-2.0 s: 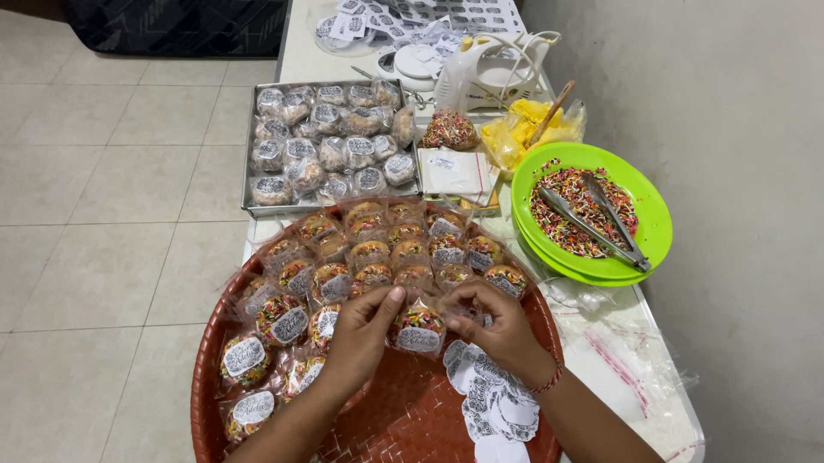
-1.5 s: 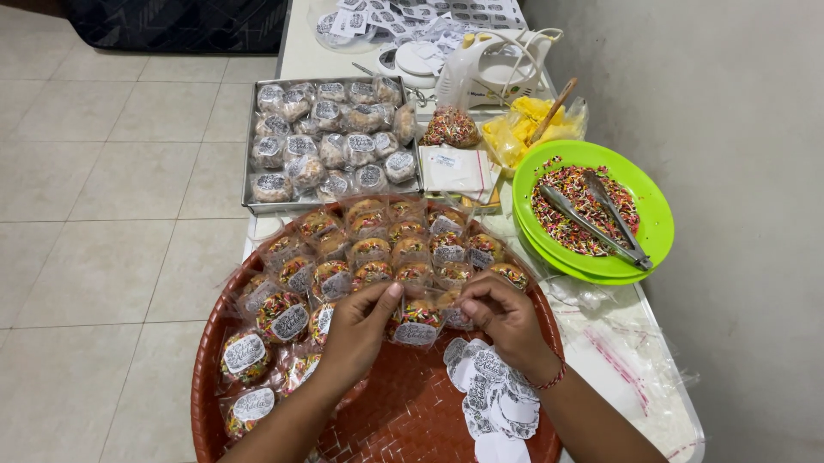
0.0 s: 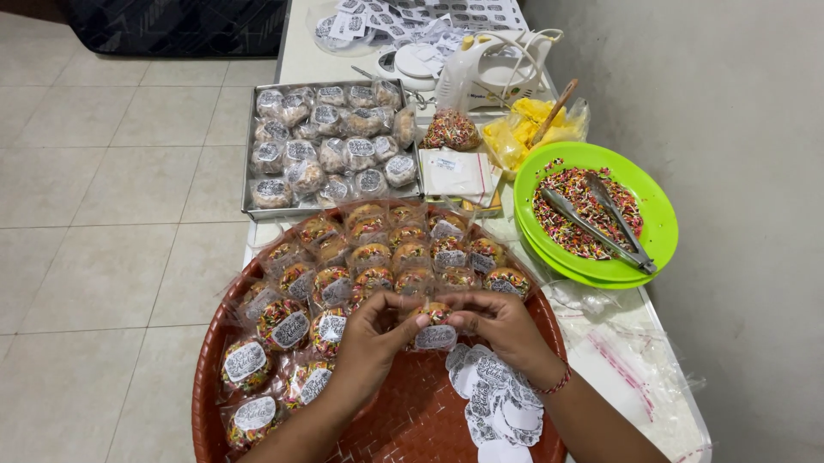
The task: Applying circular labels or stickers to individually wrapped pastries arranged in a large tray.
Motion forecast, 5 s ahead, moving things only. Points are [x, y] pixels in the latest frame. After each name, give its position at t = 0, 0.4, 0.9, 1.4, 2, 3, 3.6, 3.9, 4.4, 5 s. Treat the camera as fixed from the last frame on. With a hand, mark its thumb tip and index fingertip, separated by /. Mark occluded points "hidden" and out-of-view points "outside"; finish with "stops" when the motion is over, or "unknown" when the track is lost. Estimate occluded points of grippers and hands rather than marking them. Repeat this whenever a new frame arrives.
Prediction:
left hand: [424, 321]/[417, 311] [422, 320]/[416, 320] [411, 310]/[414, 309] [427, 323]/[417, 311] [422, 319]/[416, 320] [414, 311]/[412, 327] [416, 323]/[409, 339] [417, 332]/[405, 340] [398, 306]/[396, 311] [428, 329]/[424, 297]
right hand: [448, 317]/[440, 301] [452, 316]/[447, 308] [457, 309]/[450, 309] [459, 307]/[466, 314] [449, 320]/[457, 316] [456, 307]/[470, 329] [449, 314]/[469, 342] [450, 320]/[467, 325] [439, 335]/[436, 295] [455, 314]/[450, 292]

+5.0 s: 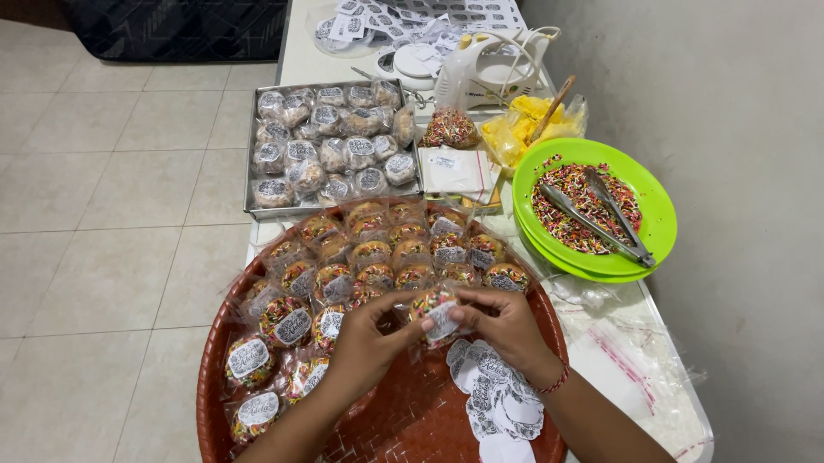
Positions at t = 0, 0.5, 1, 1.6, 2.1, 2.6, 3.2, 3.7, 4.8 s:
wrapped sprinkle pastry with label: [436, 316] [440, 327] [440, 331] [433, 326] [321, 315] [274, 404] [281, 414] stops
left hand: [427, 327]/[423, 295] [433, 333]/[421, 286] [431, 337]/[423, 292] [428, 326]/[419, 292] [309, 334]/[304, 294] [264, 398]/[236, 376] [254, 397]/[239, 374] [195, 421]/[175, 400] [238, 333]/[236, 325]
right hand: [454, 312]/[449, 291] [443, 320]/[440, 310] [452, 305]/[437, 298] [442, 324]/[432, 299] [439, 318]/[427, 299] [436, 326]/[429, 320] [438, 327]/[437, 326] [436, 328]/[434, 329] [433, 331]/[428, 332]

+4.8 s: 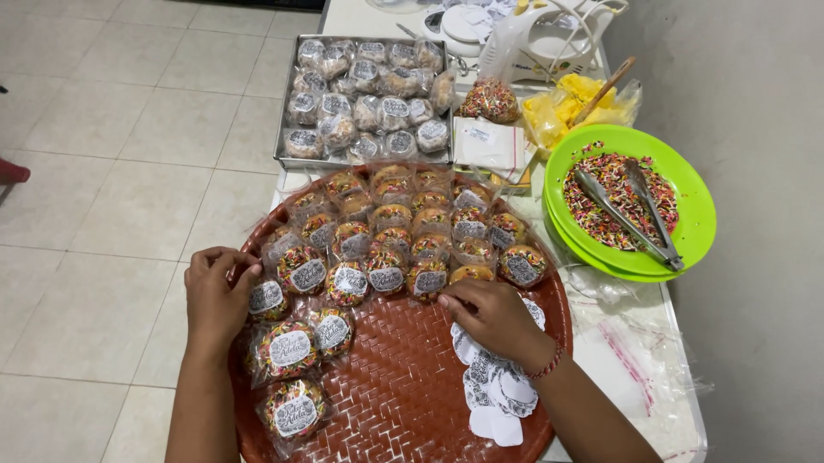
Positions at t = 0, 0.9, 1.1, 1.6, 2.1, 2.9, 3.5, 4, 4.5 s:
wrapped sprinkle pastry with label: [265, 300] [270, 300] [261, 292] [364, 281] [452, 288] [455, 277] [425, 263] [451, 277] [449, 291]
left hand: [256, 271]/[256, 263] [256, 271]/[255, 266] [242, 274]/[242, 264] [342, 269]/[346, 259] [420, 280]/[413, 244] [427, 282]/[415, 284] [440, 291]/[432, 250] [439, 302]/[435, 246] [428, 278]/[424, 270]
right hand: [443, 297]/[439, 298] [445, 297]/[441, 300] [445, 303]/[447, 304] [442, 312]/[435, 282] [451, 303]/[454, 267] [466, 271]/[454, 250] [470, 286]/[445, 251] [455, 296]/[450, 253] [454, 302]/[462, 227]

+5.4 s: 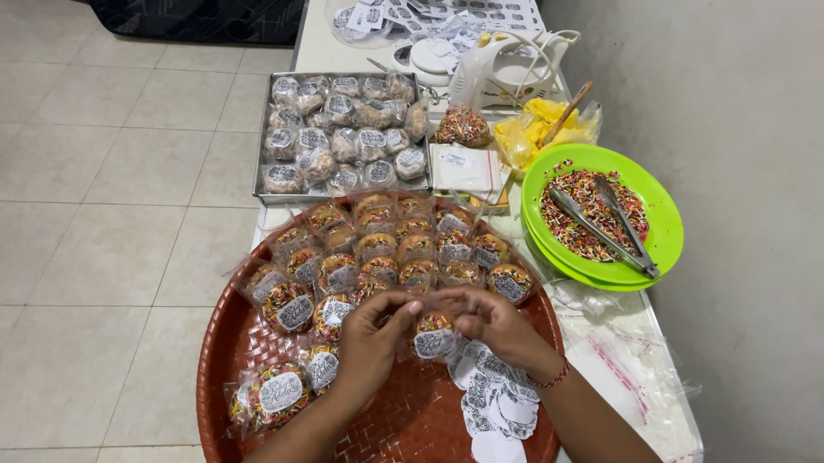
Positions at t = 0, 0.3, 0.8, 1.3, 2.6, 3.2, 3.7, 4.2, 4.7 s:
wrapped sprinkle pastry with label: [434, 334] [445, 341] [439, 347] [436, 349] [429, 327] [377, 300] [377, 298] [380, 305] [382, 305]
thin clear plastic peel strip: hidden hidden hidden hidden [453, 312] [473, 305] [496, 317] [492, 322] [485, 340]
left hand: [414, 308]/[418, 304] [442, 335]/[447, 330] [439, 339]/[442, 327] [437, 337]/[437, 331] [421, 316]/[424, 313] [356, 278]/[364, 279] [352, 282]/[359, 281] [353, 286]/[362, 283] [355, 288]/[364, 285]
right hand: [456, 323]/[436, 298] [479, 295]/[444, 306] [445, 333]/[441, 322] [441, 338]/[444, 332] [470, 326]/[476, 328] [492, 306]/[493, 307] [504, 312]/[508, 319] [510, 328]/[500, 328] [494, 351]/[486, 354]

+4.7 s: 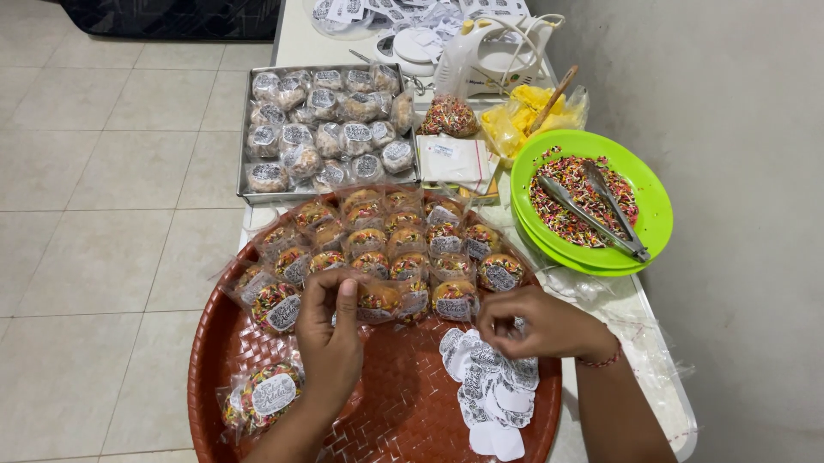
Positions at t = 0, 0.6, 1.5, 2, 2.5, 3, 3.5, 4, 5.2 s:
thin clear plastic peel strip: [484, 331] [471, 305] [572, 299] [572, 294] hidden hidden hidden hidden hidden
right hand: [493, 341]/[486, 345] [474, 310]/[472, 309] [584, 303]/[587, 293] [587, 300]/[581, 293] [495, 320]/[485, 301] [515, 301]/[513, 292] [583, 309]/[575, 293] [578, 292]/[585, 254] [584, 333]/[572, 345]

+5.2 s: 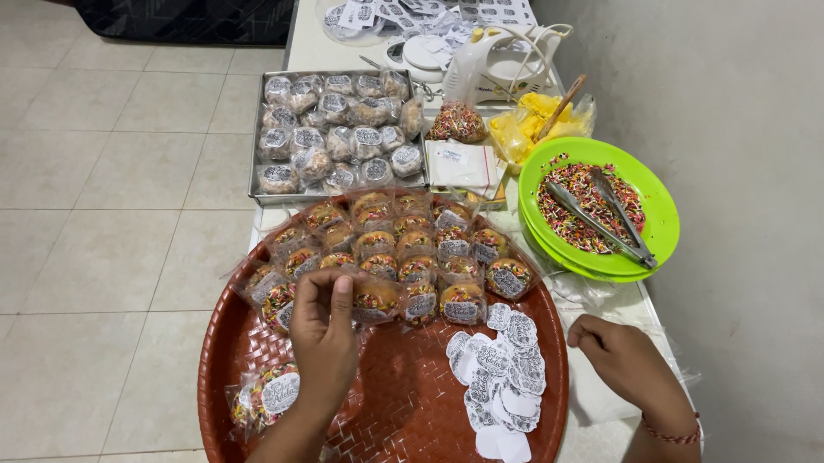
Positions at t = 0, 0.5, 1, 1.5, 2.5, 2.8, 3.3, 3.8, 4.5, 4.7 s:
wrapped sprinkle pastry with label: [373, 300] [404, 315] [440, 311] [440, 315] [439, 311] [435, 313] [442, 314] [439, 314] [437, 307] [440, 307]
left hand: [344, 283]/[351, 280] [374, 293]/[381, 292] [413, 306]/[399, 276] [441, 322]/[432, 312] [439, 320]/[430, 295] [433, 318]/[425, 301] [421, 302]/[417, 302] [417, 299]/[412, 304] [411, 300]/[409, 306] [418, 305]/[409, 298]
right hand: [588, 339]/[576, 351] [424, 358]/[420, 276] [442, 327]/[432, 303] [443, 336]/[436, 318] [450, 317]/[443, 294] [458, 301]/[455, 314] [462, 291]/[450, 285] [462, 291]/[453, 289] [461, 290]/[464, 294] [462, 292]/[468, 297]

